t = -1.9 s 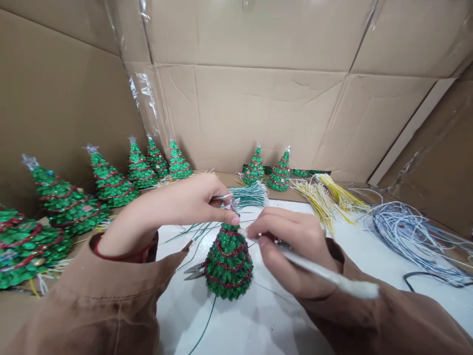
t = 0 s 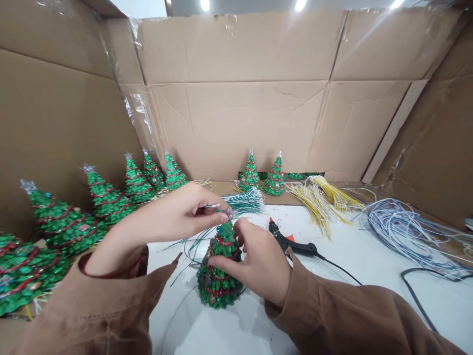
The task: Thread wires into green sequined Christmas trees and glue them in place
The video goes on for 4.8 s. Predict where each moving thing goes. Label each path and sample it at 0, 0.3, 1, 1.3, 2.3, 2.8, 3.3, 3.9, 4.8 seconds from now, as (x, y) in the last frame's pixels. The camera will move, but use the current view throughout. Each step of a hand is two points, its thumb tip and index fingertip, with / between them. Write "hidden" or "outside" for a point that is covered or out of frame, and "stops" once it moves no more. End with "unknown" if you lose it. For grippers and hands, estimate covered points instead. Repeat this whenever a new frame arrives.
green and white wire pair with LED: (212, 206) (207, 194) (271, 179) (284, 63) (349, 186) (350, 201) (343, 227) (330, 250) (317, 303)
left hand: (231, 219)/(229, 227) (229, 224)/(221, 213) unknown
right hand: (211, 259)/(235, 244) (236, 235)/(256, 245) (353, 172)/(359, 201) (417, 128)/(394, 170) (300, 183)/(296, 197) (262, 212)/(264, 218) (241, 234)/(243, 240) (234, 239)/(233, 245) (234, 250)/(226, 250)

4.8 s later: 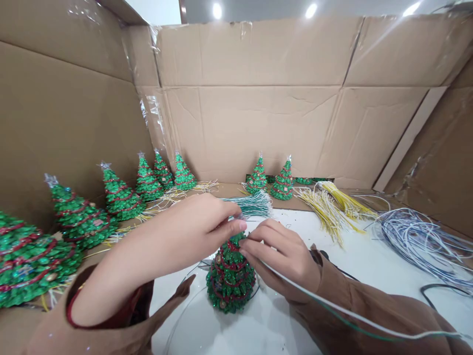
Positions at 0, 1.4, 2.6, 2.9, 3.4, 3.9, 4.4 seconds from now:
green and white wire pair with LED: (340, 311) (282, 316) (288, 308) (294, 314) (277, 322) (282, 307) (295, 306)
right hand: (249, 250)/(241, 250) (254, 268)/(243, 270) (248, 255)/(238, 262) (252, 250)/(247, 258) (247, 244)/(243, 246) (246, 245)/(244, 250) (256, 241)/(254, 252)

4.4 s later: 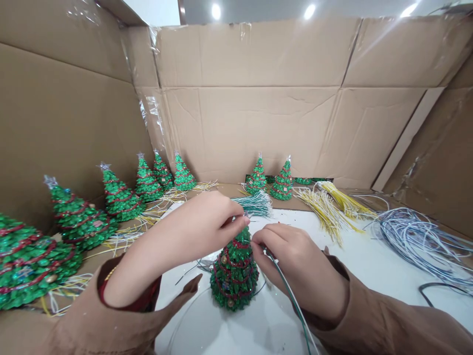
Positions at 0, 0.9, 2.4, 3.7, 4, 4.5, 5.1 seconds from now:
green and white wire pair with LED: (296, 306) (288, 314) (300, 307) (277, 306) (279, 309) (291, 302) (282, 296)
right hand: (256, 242)/(255, 252) (249, 244)/(247, 250) (251, 242)/(249, 247) (248, 244)/(246, 250) (250, 241)/(246, 250) (254, 241)/(248, 250) (246, 241)/(244, 245)

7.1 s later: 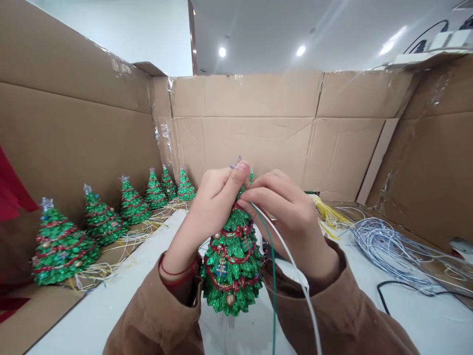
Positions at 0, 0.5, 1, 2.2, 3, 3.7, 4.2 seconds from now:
green and white wire pair with LED: (287, 262) (250, 266) (324, 243) (311, 238) (283, 248) (298, 233) (303, 238)
right hand: (244, 200)/(241, 211) (249, 202)/(244, 210) (247, 195)/(244, 198) (242, 200)/(241, 204) (238, 198)/(236, 202) (237, 197)/(243, 197) (242, 195)/(240, 206)

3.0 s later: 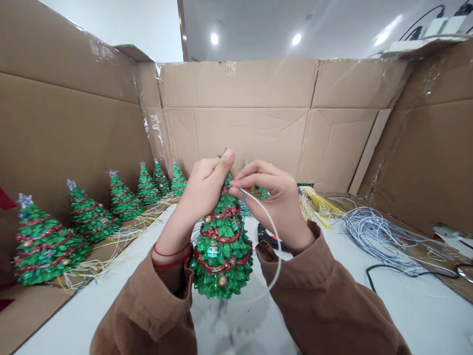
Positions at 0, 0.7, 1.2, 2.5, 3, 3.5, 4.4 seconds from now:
green Christmas tree with red garland: (222, 241) (218, 242) (220, 248) (216, 248) (222, 247) (221, 240) (231, 243)
green and white wire pair with LED: (277, 237) (292, 221) (297, 226) (307, 207) (308, 193) (302, 196) (298, 194)
right hand: (230, 188)/(228, 192) (229, 187)/(235, 187) (235, 185)/(233, 196) (230, 183)/(235, 194) (236, 176)/(238, 190) (236, 180)/(237, 189) (233, 182)/(236, 183)

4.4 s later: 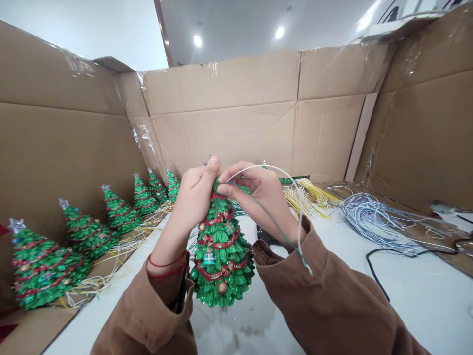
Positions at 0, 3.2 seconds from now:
green Christmas tree with red garland: (220, 248) (243, 237)
green and white wire pair with LED: (281, 192) (251, 188)
left hand: (220, 158)/(216, 191) (240, 207)/(240, 208)
right hand: (214, 187)/(219, 187) (233, 198)/(241, 202)

